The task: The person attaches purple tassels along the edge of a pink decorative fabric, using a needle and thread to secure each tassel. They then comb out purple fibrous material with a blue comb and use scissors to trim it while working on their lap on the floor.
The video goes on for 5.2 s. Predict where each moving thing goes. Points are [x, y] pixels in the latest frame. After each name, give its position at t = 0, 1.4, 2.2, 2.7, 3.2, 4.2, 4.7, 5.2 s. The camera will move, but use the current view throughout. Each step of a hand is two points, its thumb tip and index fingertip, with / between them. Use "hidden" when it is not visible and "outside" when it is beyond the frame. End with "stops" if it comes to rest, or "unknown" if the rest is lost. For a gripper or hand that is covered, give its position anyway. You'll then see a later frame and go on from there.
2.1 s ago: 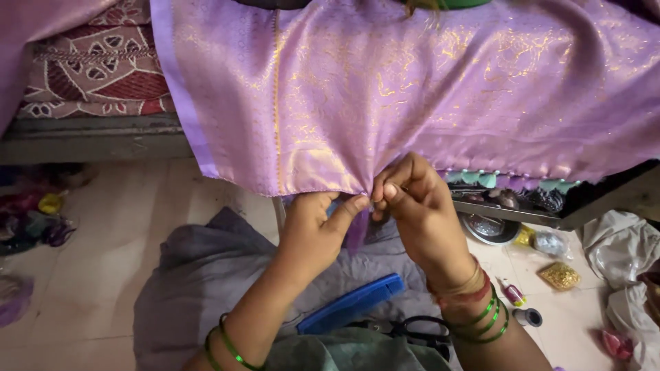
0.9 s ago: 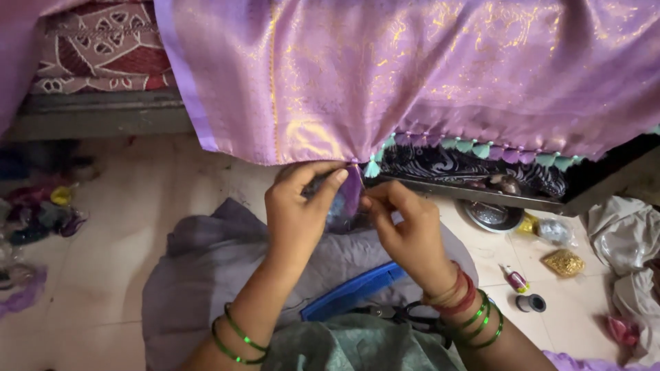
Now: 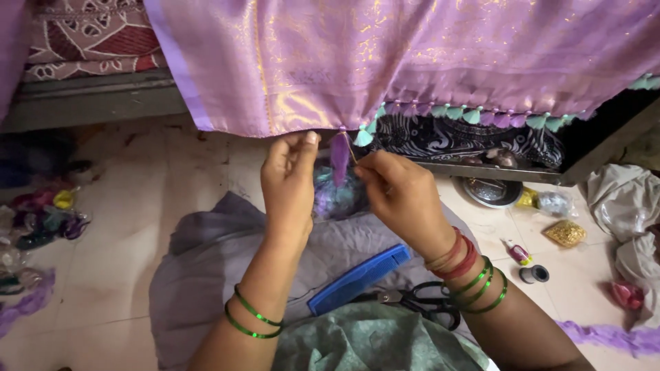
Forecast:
pink and gold fabric: [392, 54] [392, 54] [392, 54] [392, 54] [392, 54] [392, 54] [392, 54] [366, 41]
black-handled scissors: [402, 298] [453, 288] [440, 199] [477, 181] [431, 151] [451, 238] [384, 289] [384, 289]
purple thread bundle: [339, 159] [339, 142] [332, 170] [336, 155] [339, 162] [317, 183] [319, 180] [334, 199]
gold thread piece: [351, 150] [338, 135] [333, 142] hidden hidden hidden hidden hidden
left hand: [317, 139]/[320, 140] [342, 149]/[332, 145] [326, 148]/[326, 149] [341, 131]/[345, 128] [340, 150]/[351, 150] [319, 170]/[326, 170] [294, 156]/[314, 154] [322, 130]/[334, 129]
right hand: [363, 171]/[363, 167] [485, 308]/[463, 289] [470, 245]/[475, 237] [493, 231]/[499, 193] [441, 201]/[455, 161] [454, 268]/[461, 247] [341, 232]/[331, 217] [441, 187]/[438, 182]

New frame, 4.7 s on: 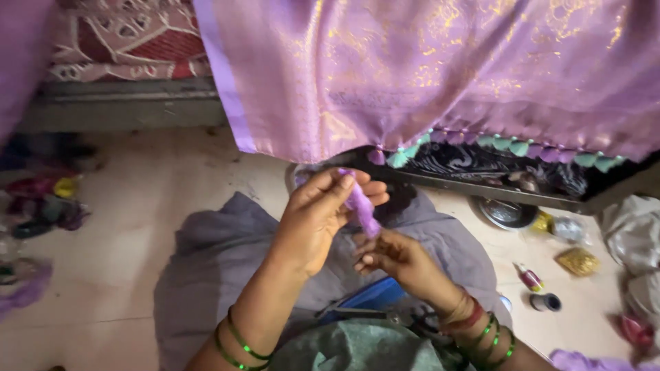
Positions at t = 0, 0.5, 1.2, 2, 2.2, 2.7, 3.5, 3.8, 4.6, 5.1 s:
pink and gold fabric: [428, 70] [434, 68] [436, 86] stops
blue comb: [369, 299] [369, 299] [369, 299] [369, 299] [369, 299] [492, 241] [479, 240] [529, 229] [487, 242] [468, 256]
purple thread bundle: [360, 204] [374, 226] [393, 257] [355, 221] [398, 204] [433, 229] [475, 258] [479, 258] [470, 258] [466, 253]
left hand: [343, 179]/[362, 179] [376, 156]/[385, 155] [401, 259]/[404, 248] [358, 200]/[357, 196] [403, 188]/[406, 177] [563, 188]/[566, 181] [447, 265]/[449, 265] [454, 269]/[456, 270] [442, 267]/[444, 266] [434, 263]/[436, 263]
right hand: [373, 258]/[362, 241] [483, 222]/[480, 216] [422, 256]/[427, 248] [425, 289]/[417, 274] [451, 276]/[448, 256] [522, 275]/[519, 270] [532, 288]/[533, 286] [530, 273]/[534, 274] [503, 300]/[504, 284] [519, 299]/[517, 291]

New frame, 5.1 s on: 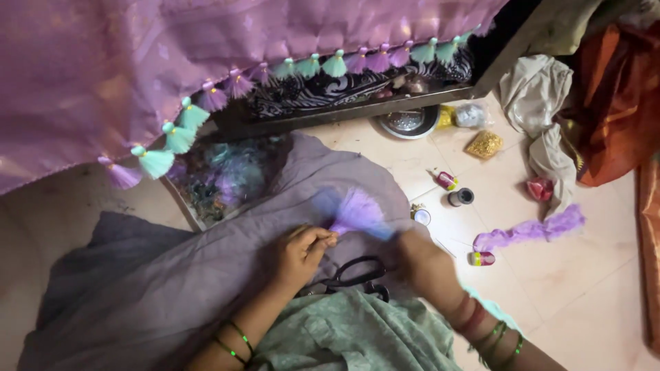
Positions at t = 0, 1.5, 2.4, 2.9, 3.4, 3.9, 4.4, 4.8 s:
pink and gold fabric: [196, 43] [181, 26] [185, 36] [187, 22] [212, 38] [164, 25] [155, 19] [156, 27]
blue comb: [356, 216] outside stops
purple thread bundle: [355, 213] [225, 244] [185, 234] [162, 291] [149, 278] [136, 264] [120, 247] [135, 246]
left hand: [327, 238]/[329, 237] [151, 218]/[139, 192] [100, 227]/[85, 198] [150, 203]/[191, 207] [161, 197]/[185, 199] [139, 195]/[165, 191] [136, 194]/[163, 182] [117, 202]/[147, 187]
right hand: [417, 235]/[414, 228] [233, 224]/[232, 214] [213, 206]/[195, 207] [192, 210]/[190, 191] [409, 58]/[401, 38] [244, 160]/[245, 149] [108, 204]/[74, 203] [160, 145]/[173, 136]

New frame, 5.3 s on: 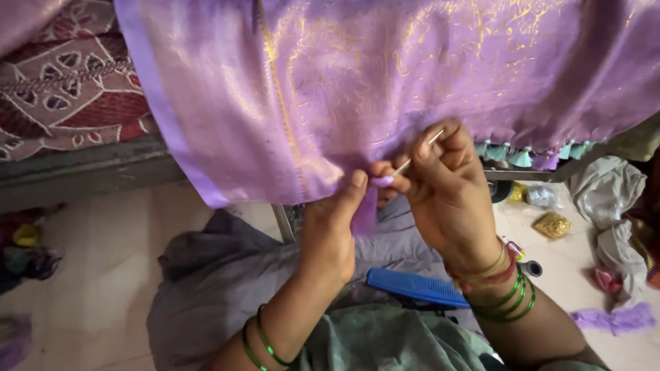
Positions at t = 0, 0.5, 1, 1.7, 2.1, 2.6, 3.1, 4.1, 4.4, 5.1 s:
pink and gold fabric: [387, 82] [393, 88] [391, 86] [382, 104] [378, 116] [391, 112] [397, 103] [399, 98] [392, 97] [384, 92]
blue comb: [423, 289] [423, 289] [423, 289] [423, 289] [422, 285] [473, 213] [443, 211] [445, 203] [411, 272] [354, 272]
purple thread bundle: [367, 209] [403, 163] [373, 210] [367, 203] [364, 199] [359, 220] [358, 200] [362, 210] [359, 211] [358, 207]
thin metal needle: [418, 153] [485, 112] hidden hidden hidden hidden hidden hidden hidden hidden
left hand: [362, 180]/[382, 172] [367, 188]/[375, 176] [368, 198]/[380, 196] [366, 183]/[365, 178] [370, 179]/[375, 180] [367, 179]/[368, 183] [361, 182]/[364, 180] [366, 188]/[366, 184] [363, 185]/[369, 185] [360, 188]/[348, 212]
right hand: [428, 145]/[428, 145] [508, 95]/[522, 89] [396, 272]/[380, 253] [382, 194]/[372, 197] [428, 307]/[411, 276] [429, 216]/[405, 199] [430, 213]/[392, 198] [424, 216]/[396, 205] [406, 295]/[378, 284] [388, 226]/[385, 219]

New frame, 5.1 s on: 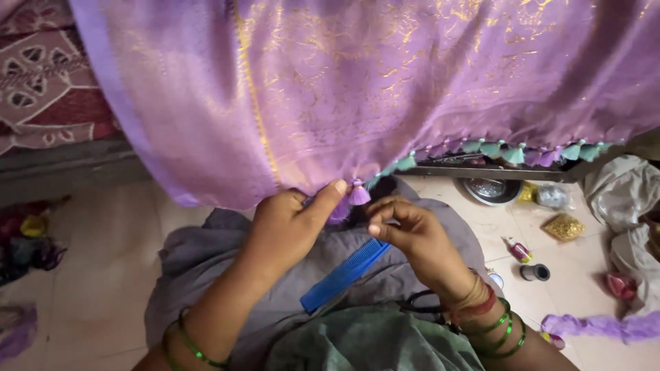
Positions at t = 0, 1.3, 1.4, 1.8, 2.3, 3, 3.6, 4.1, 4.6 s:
pink and gold fabric: [366, 88] [359, 84] [362, 86] [349, 80] [348, 84] [339, 94] [341, 91] [355, 69] [336, 77]
purple thread bundle: [339, 210] [338, 226] [341, 225] [341, 217] [343, 207] [347, 217] [330, 219] [315, 221] [307, 220]
gold thread piece: hidden hidden hidden hidden hidden [352, 253] [336, 244] hidden hidden
left hand: [340, 192]/[331, 216] [348, 196]/[352, 195] [348, 197]/[351, 199] [345, 197]/[354, 198] [326, 191]/[339, 190] [335, 201]/[353, 202] [335, 198]/[346, 198] [328, 204]/[341, 198] [314, 200]/[308, 191]
right hand: [372, 231]/[370, 222] outside outside [363, 239]/[355, 226] [537, 254]/[528, 251] [373, 270]/[364, 226] [358, 251]/[350, 241] [301, 191]/[274, 183] [309, 176]/[302, 164]

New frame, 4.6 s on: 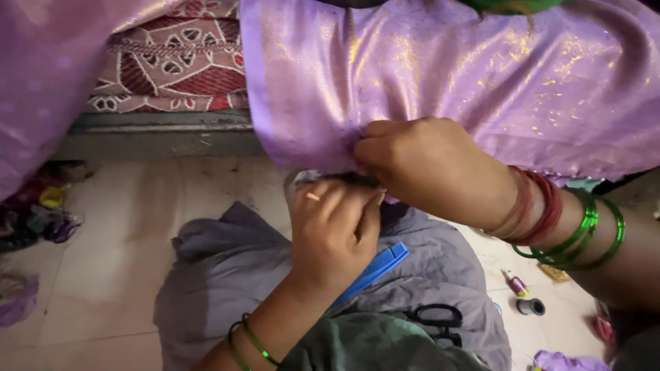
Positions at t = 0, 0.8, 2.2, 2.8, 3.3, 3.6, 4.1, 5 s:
purple thread bundle: [353, 217] [343, 213] [362, 217] [388, 207] [372, 207] [377, 203] [380, 207] hidden
left hand: [377, 196]/[375, 187] [375, 201]/[373, 194] [373, 195]/[371, 189] [367, 189]/[363, 189] [367, 189]/[360, 186] [373, 187]/[363, 190] [376, 194]/[377, 173] [391, 213]/[388, 204]
right hand: [375, 174]/[373, 163] [399, 197]/[374, 187] [397, 176]/[392, 160] [392, 189]/[396, 198] [392, 194]/[393, 195] [391, 194]/[393, 191] [391, 199]/[398, 196] [410, 213]/[402, 201]

